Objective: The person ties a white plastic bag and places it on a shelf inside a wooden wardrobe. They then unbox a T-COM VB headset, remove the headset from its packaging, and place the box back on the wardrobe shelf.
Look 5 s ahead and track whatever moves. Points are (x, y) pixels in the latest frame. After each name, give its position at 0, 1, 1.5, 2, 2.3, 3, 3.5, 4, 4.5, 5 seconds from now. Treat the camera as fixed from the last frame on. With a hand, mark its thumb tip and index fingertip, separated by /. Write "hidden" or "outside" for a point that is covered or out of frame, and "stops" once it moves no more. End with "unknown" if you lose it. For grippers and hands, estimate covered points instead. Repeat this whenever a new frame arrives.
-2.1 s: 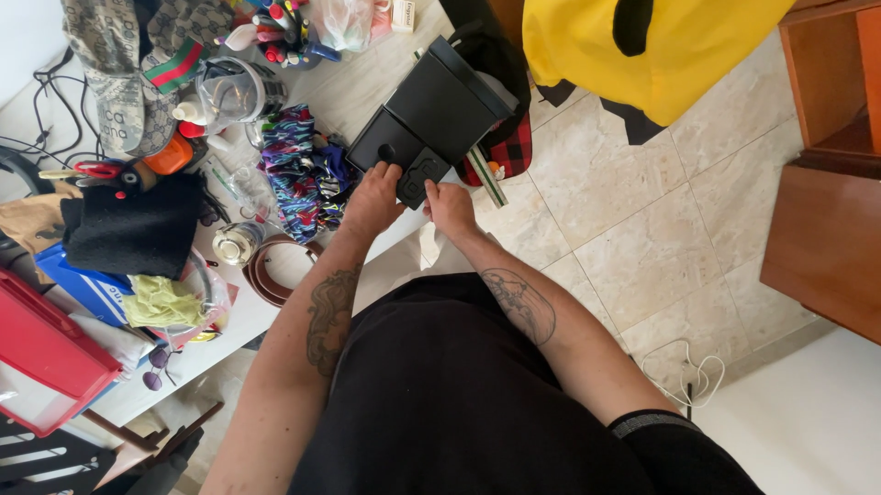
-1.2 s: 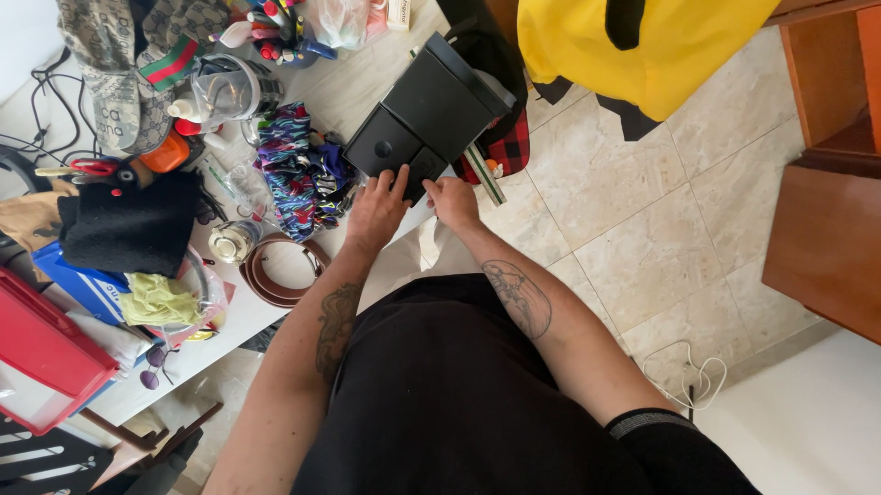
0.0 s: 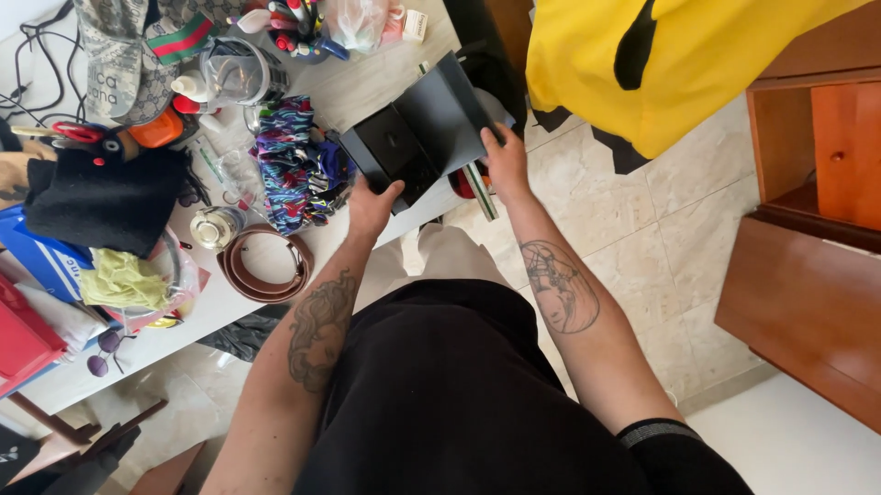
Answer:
black T-COM VB headset box: (417, 135) (397, 140) (439, 212) (407, 297) (369, 285) (293, 308) (209, 298) (245, 292) (185, 280) (269, 309)
yellow-green cloth: (123, 279) (123, 279) (123, 279) (123, 279) (123, 279) (99, 267) (146, 353) (48, 337) (48, 324) (27, 315)
left hand: (403, 182)/(378, 176) (432, 168)/(394, 163) (377, 212)/(411, 194) (351, 298)/(349, 265) (266, 310)/(214, 293) (131, 278)/(117, 272) (221, 358)/(202, 331) (76, 317)/(94, 288) (121, 316)/(122, 295) (121, 285)/(50, 264)
right hand: (482, 128)/(488, 123) (442, 189)/(446, 126) (468, 226)/(476, 210) (438, 291)/(437, 272) (400, 288)/(398, 271) (319, 318)/(331, 294) (252, 322)/(267, 294) (280, 310)/(276, 291) (233, 308)/(226, 298) (305, 344)/(292, 323)

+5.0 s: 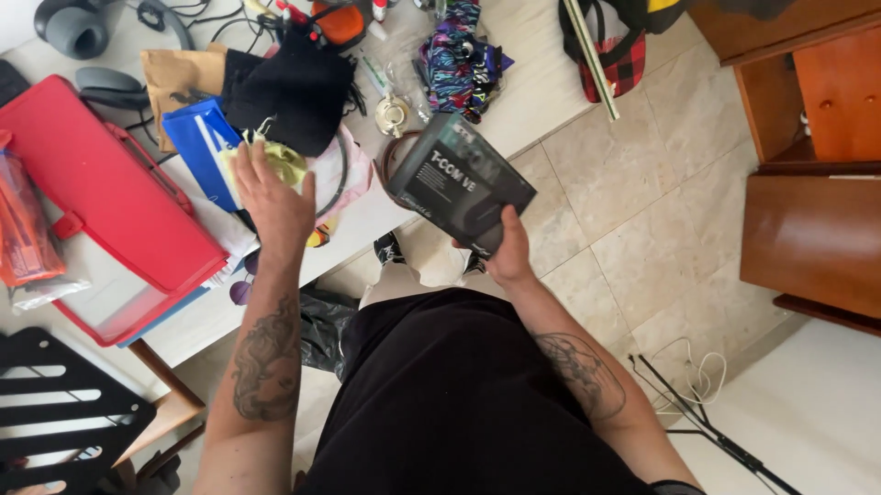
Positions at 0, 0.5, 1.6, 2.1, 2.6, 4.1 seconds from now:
black T-COM VB headset box: (463, 183) (593, 217) outside outside outside outside
yellow-green cloth: (275, 165) (329, 182) hidden hidden hidden hidden
left hand: (314, 174)/(267, 138) (566, 198)/(548, 176) outside outside outside outside
right hand: (504, 209)/(480, 199) (606, 226)/(619, 204) outside outside outside outside

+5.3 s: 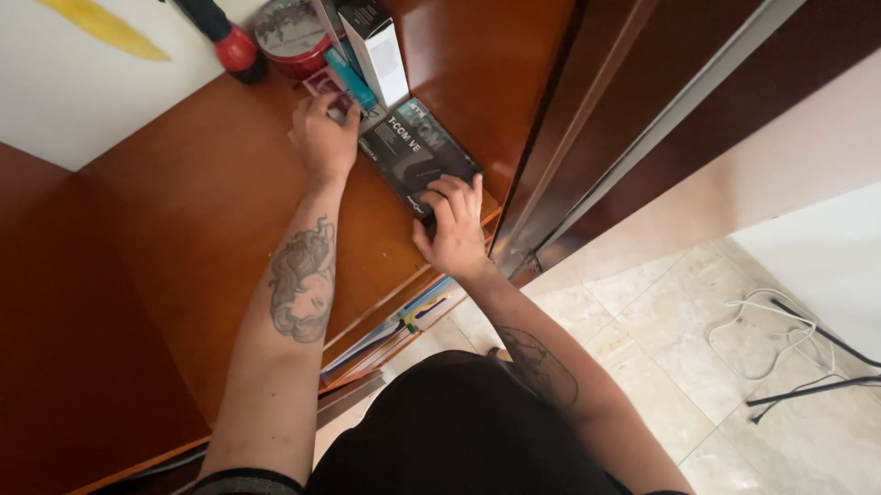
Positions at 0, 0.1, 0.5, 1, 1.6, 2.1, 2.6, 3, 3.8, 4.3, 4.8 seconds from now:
left hand: (357, 110)/(340, 99) (358, 109)/(341, 96) (346, 133)/(330, 121) (421, 280)/(398, 256) outside outside outside outside outside outside outside
right hand: (418, 222)/(424, 201) (417, 222)/(423, 201) (414, 218)/(422, 195) (458, 273)/(463, 255) outside outside outside outside outside outside outside

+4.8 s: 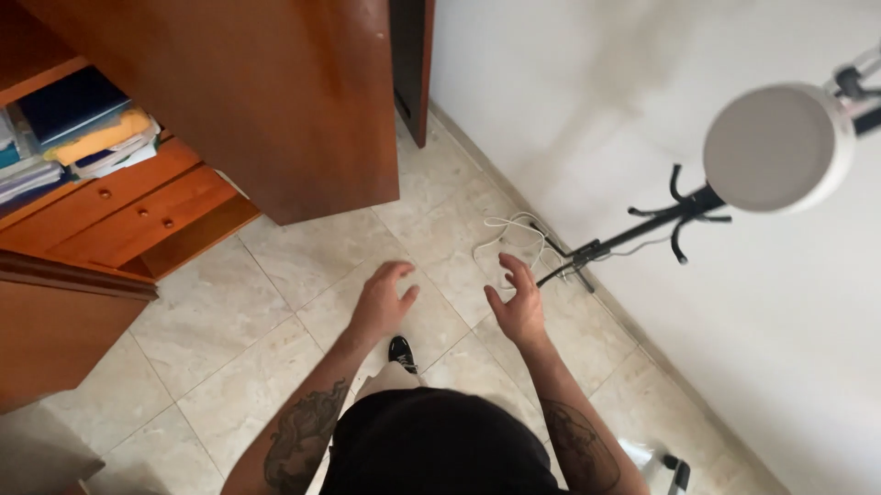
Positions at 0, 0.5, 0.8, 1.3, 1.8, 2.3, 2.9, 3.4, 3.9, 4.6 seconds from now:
wooden wardrobe door: (268, 96) (268, 96) (277, 60) (269, 68) (58, 268) (74, 59) stops
left hand: (417, 282)/(411, 261) (391, 189)/(367, 168) (393, 186)/(363, 170) (386, 193)/(347, 174) (253, 288)/(188, 311) (292, 257)/(284, 271) (219, 4)/outside outside outside (304, 67)/(295, 103)
right hand: (488, 285)/(502, 252) (411, 50)/(418, 5) outside (391, 111)/(379, 90) (367, 164)/(347, 145) (317, 68)/(297, 47) outside outside outside (288, 139)/(270, 165)

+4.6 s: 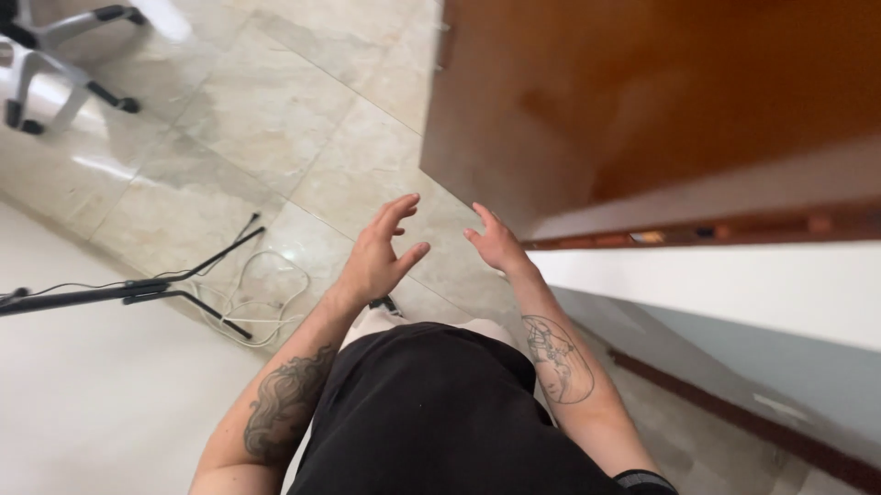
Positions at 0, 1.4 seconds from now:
wooden wardrobe door: (647, 117) (541, 147)
left hand: (426, 247)/(418, 199) (388, 49)/(441, 11)
right hand: (465, 233)/(476, 205) (403, 16)/(453, 27)

